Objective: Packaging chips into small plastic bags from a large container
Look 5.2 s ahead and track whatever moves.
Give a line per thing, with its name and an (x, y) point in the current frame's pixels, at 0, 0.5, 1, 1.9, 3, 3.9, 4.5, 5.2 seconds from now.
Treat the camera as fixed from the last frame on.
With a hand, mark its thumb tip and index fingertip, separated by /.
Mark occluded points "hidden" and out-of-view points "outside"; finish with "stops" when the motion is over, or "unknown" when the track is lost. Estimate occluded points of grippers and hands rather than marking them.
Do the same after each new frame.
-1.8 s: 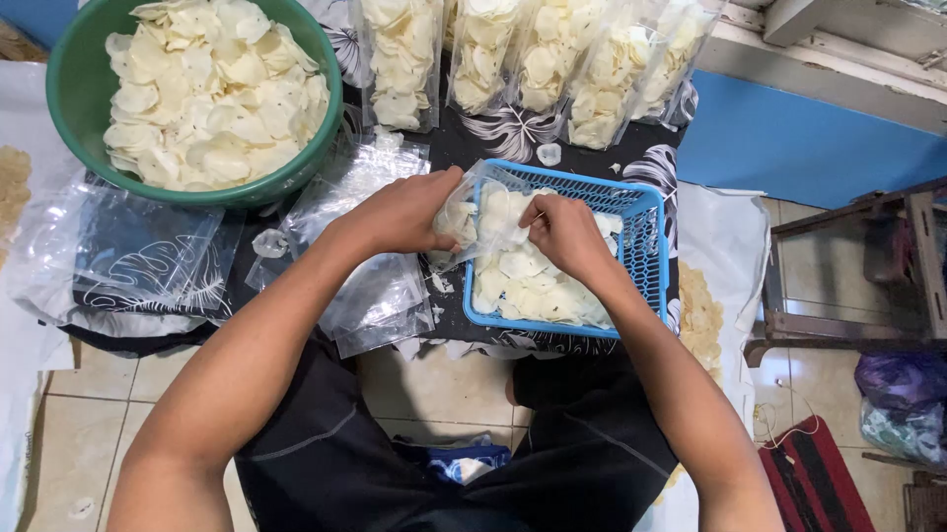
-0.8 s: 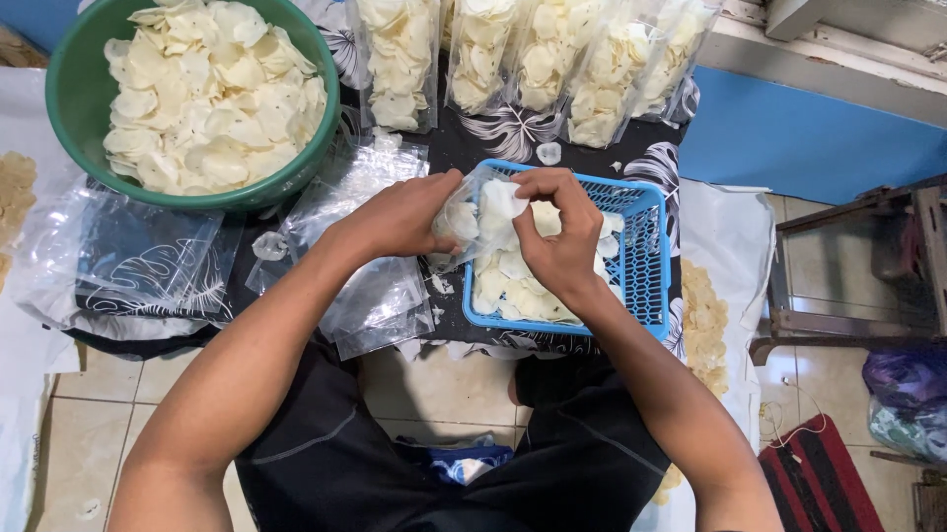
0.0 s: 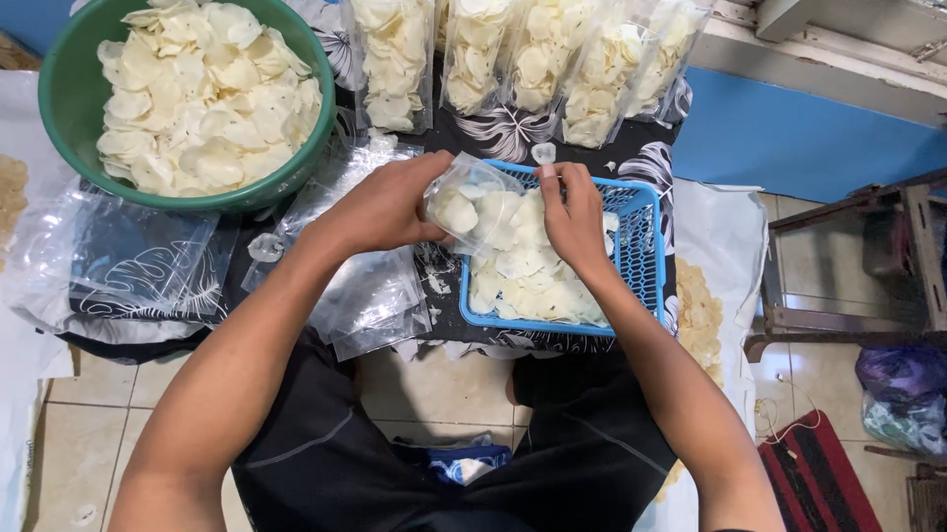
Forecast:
clear plastic bag partly filled with chips: (469, 204) (472, 224) stops
round white chip: hidden hidden hidden (538, 200) (501, 210) hidden hidden hidden
left hand: (441, 237)/(444, 178) (437, 250)/(455, 198) (437, 251)/(453, 197) (438, 256)/(461, 197) (443, 252)/(463, 192) stops
right hand: (546, 169)/(536, 176) (506, 276)/(514, 232) (516, 245)/(518, 246) (527, 197)/(531, 218) (532, 211)/(513, 211) (503, 261)/(494, 215) (525, 210)/(522, 205) (530, 192)/(516, 192)

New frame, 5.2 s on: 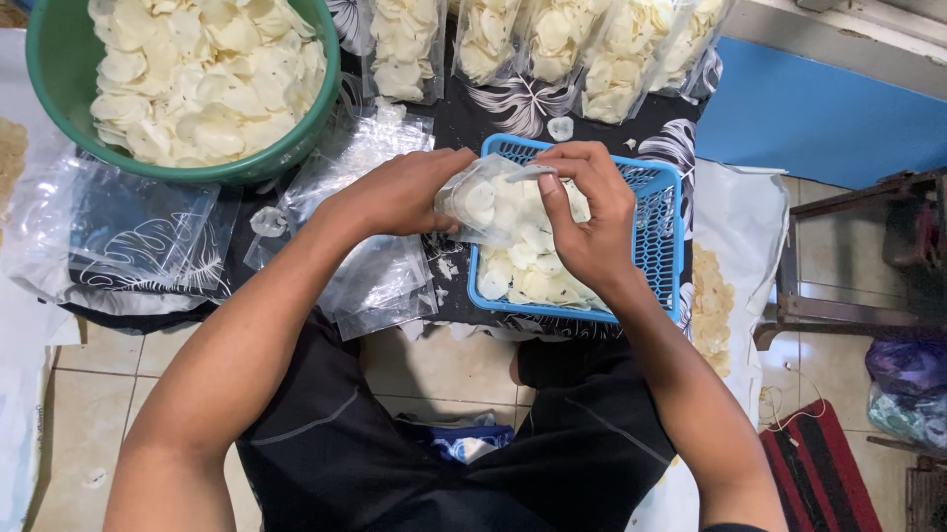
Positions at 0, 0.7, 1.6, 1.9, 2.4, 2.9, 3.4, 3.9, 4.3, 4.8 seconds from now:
clear plastic bag partly filled with chips: (485, 201) (487, 200) (486, 197) (485, 198) (484, 197) (484, 199) (482, 200) (481, 199) (484, 197) (496, 181)
round white chip: hidden hidden hidden (543, 191) (560, 163) (508, 199) (501, 190) hidden hidden hidden
left hand: (448, 226)/(476, 162) (450, 227)/(469, 167) (450, 225)/(468, 166) (451, 222)/(471, 165) (449, 226)/(471, 166) (447, 227)/(469, 168) (448, 227)/(470, 170) (447, 224)/(474, 163) (450, 226)/(467, 165) (479, 258)/(493, 111)
right hand: (548, 172)/(532, 172) (557, 176)/(558, 171) (539, 217)/(537, 200) (544, 199)/(541, 187) (562, 148)/(574, 132) (510, 183)/(528, 177) (522, 189)/(525, 178) (504, 223)/(493, 212) (492, 237)/(491, 197) (513, 198)/(505, 188)

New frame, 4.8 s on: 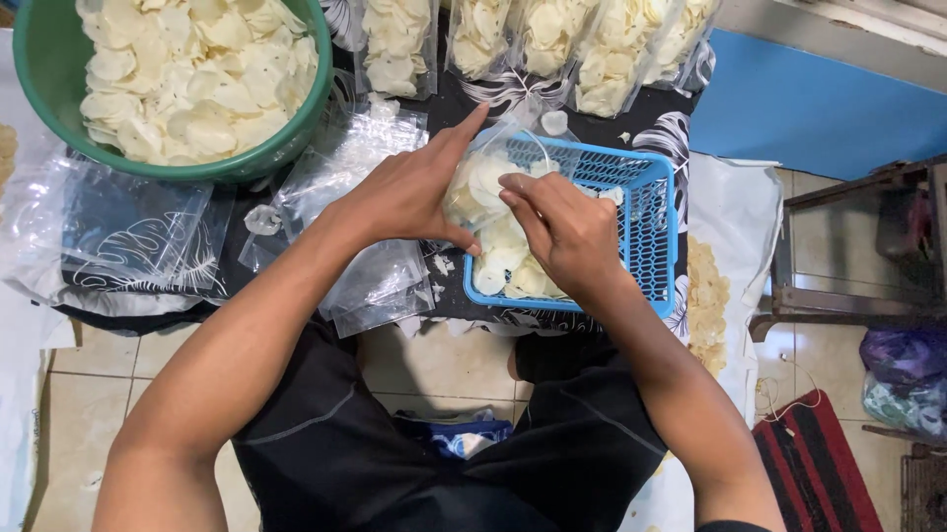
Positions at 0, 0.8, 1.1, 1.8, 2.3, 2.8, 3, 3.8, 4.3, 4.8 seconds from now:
clear plastic bag partly filled with chips: (488, 177) (466, 171) (467, 178) (458, 206) stops
left hand: (473, 255)/(483, 106) (444, 225)/(453, 152) (441, 230)/(449, 154) (437, 253)/(445, 179) (430, 252)/(437, 181) (429, 253)/(436, 185) stops
right hand: (505, 194)/(496, 184) (560, 169)/(563, 151) (528, 237)/(554, 186) (538, 214)/(541, 208) (564, 204)/(548, 193) (514, 212)/(514, 182) (533, 198)/(522, 184) (504, 181)/(489, 165) (553, 140)/(549, 138) (521, 224)/(523, 211)

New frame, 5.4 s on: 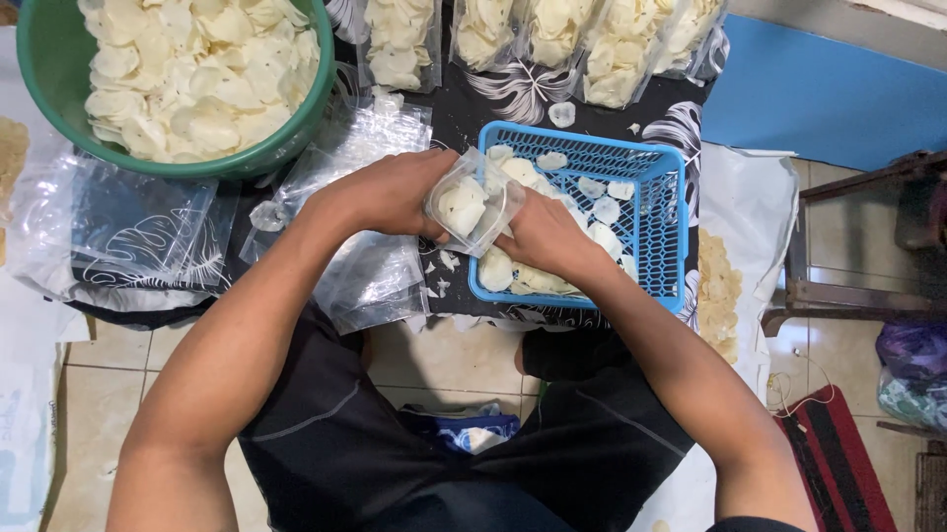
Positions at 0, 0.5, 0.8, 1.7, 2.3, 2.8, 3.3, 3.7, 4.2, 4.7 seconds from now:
round white chip: (512, 197) (539, 161) (495, 202) hidden hidden hidden hidden hidden hidden hidden
round white chip: hidden hidden hidden hidden hidden (542, 217) (559, 161) (537, 192) hidden hidden
right hand: (491, 229)/(498, 209) (558, 163)/(560, 147) (506, 207)/(504, 207) (482, 224)/(469, 215) (545, 222)/(546, 195) (539, 230)/(541, 218) (553, 156)/(567, 178) (537, 194)/(519, 207) (533, 187)/(526, 156) (523, 236)/(528, 218)

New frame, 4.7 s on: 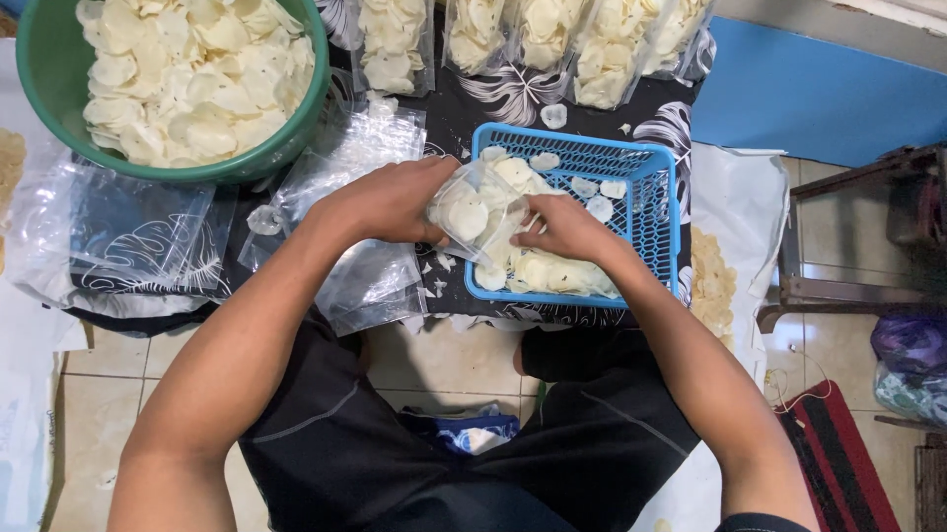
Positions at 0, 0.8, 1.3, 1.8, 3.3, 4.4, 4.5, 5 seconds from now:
round white chip: hidden (529, 184) (530, 196) (495, 200) hidden hidden hidden hidden
right hand: (517, 239)/(521, 221) (537, 202)/(539, 183) (515, 202)/(529, 195) (512, 198)/(509, 191) (543, 229)/(545, 220) (512, 195)/(507, 195) (515, 187)/(512, 199) (507, 189)/(511, 197)

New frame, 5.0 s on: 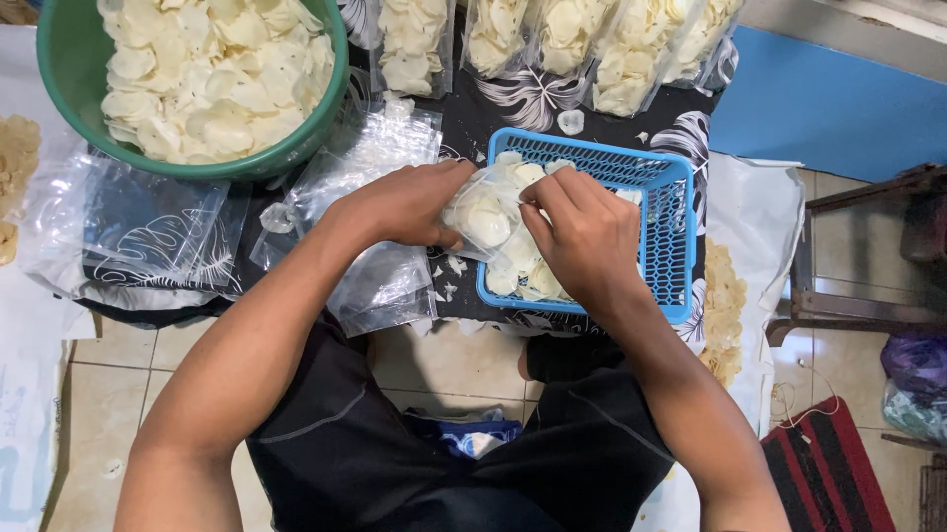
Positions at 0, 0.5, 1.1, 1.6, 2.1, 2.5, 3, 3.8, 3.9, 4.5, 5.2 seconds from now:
round white chip: hidden hidden hidden hidden hidden hidden hidden (562, 188) (571, 160) hidden hidden
right hand: (525, 190)/(529, 199) (495, 221)/(473, 210) (505, 254)/(514, 229) (532, 235)/(539, 223) (567, 206)/(577, 196) (536, 211)/(545, 202) (548, 177)/(540, 180) (572, 206)/(580, 207) (577, 173)/(579, 167) (529, 202)/(530, 187) outside

